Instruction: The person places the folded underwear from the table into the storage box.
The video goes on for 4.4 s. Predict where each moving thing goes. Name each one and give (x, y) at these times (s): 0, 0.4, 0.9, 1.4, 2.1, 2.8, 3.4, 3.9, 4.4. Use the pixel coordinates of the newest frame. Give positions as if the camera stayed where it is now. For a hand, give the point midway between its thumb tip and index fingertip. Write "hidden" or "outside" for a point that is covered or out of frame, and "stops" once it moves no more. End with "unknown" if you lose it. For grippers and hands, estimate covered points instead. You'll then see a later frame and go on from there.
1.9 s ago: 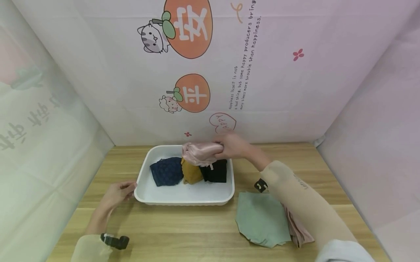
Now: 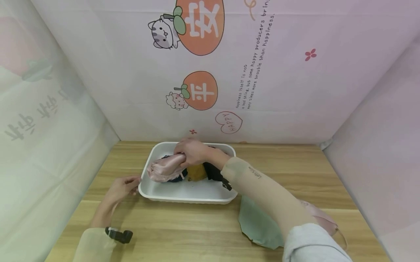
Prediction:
pink satin underwear with frilled edge: (165, 168) (161, 176) (159, 181) (165, 182) (168, 180) stops
right hand: (180, 163) (174, 170) (170, 176) (166, 175) (176, 165) (189, 161) (195, 160) (202, 158) (212, 157)

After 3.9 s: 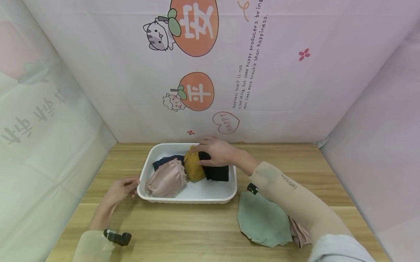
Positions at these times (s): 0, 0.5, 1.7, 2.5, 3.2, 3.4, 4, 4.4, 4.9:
right hand: (199, 158) (209, 157) (229, 159) (245, 162) (254, 166) (256, 167) (266, 170) (270, 176) (274, 186)

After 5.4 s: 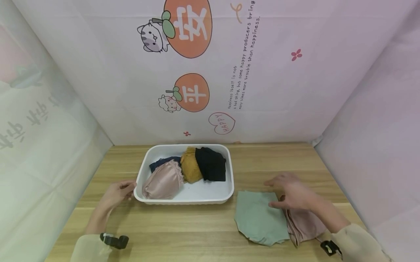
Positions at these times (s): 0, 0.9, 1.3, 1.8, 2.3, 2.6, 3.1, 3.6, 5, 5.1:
mint green underwear: (261, 217) (261, 217) (261, 217) (261, 217) (261, 218) (261, 218) (259, 216) (259, 216) (263, 198) (263, 196)
right hand: (270, 195) (270, 207) (270, 212) (271, 216) (271, 216) (271, 216) (272, 216) (274, 215) (280, 190) (280, 188)

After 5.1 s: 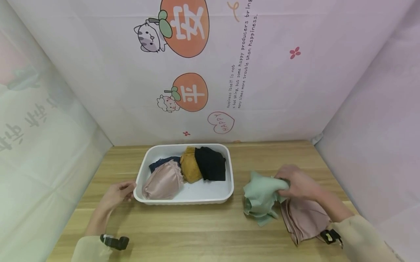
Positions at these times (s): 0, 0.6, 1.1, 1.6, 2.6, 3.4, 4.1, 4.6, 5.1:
mint green underwear: (262, 195) (261, 184) (260, 174) (259, 166) (243, 153) (223, 156) (206, 162) (199, 165) (191, 171)
right hand: (280, 188) (278, 176) (282, 167) (280, 157) (263, 144) (243, 145) (225, 149) (215, 153) (208, 161)

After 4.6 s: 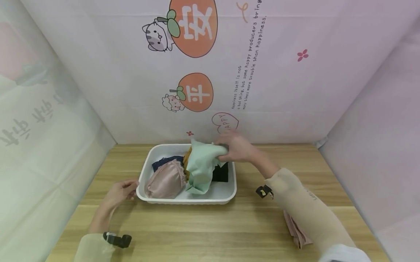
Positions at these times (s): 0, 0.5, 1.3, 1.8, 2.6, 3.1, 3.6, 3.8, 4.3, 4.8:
mint green underwear: (203, 165) (195, 172) (193, 180) stops
right hand: (220, 153) (212, 161) (202, 177) (203, 176) (213, 171) (221, 168) (233, 166) (240, 166) (252, 166) (266, 168)

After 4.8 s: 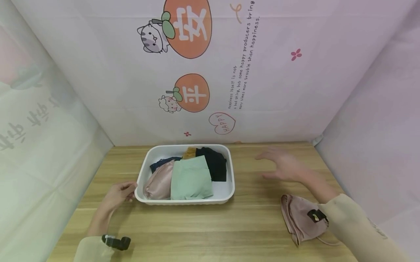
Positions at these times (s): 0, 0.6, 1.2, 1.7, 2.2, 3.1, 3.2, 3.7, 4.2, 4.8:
right hand: (262, 167) (278, 170) (292, 176) (301, 186) (307, 195) (312, 206) (312, 207) (313, 212) (315, 215) (316, 218)

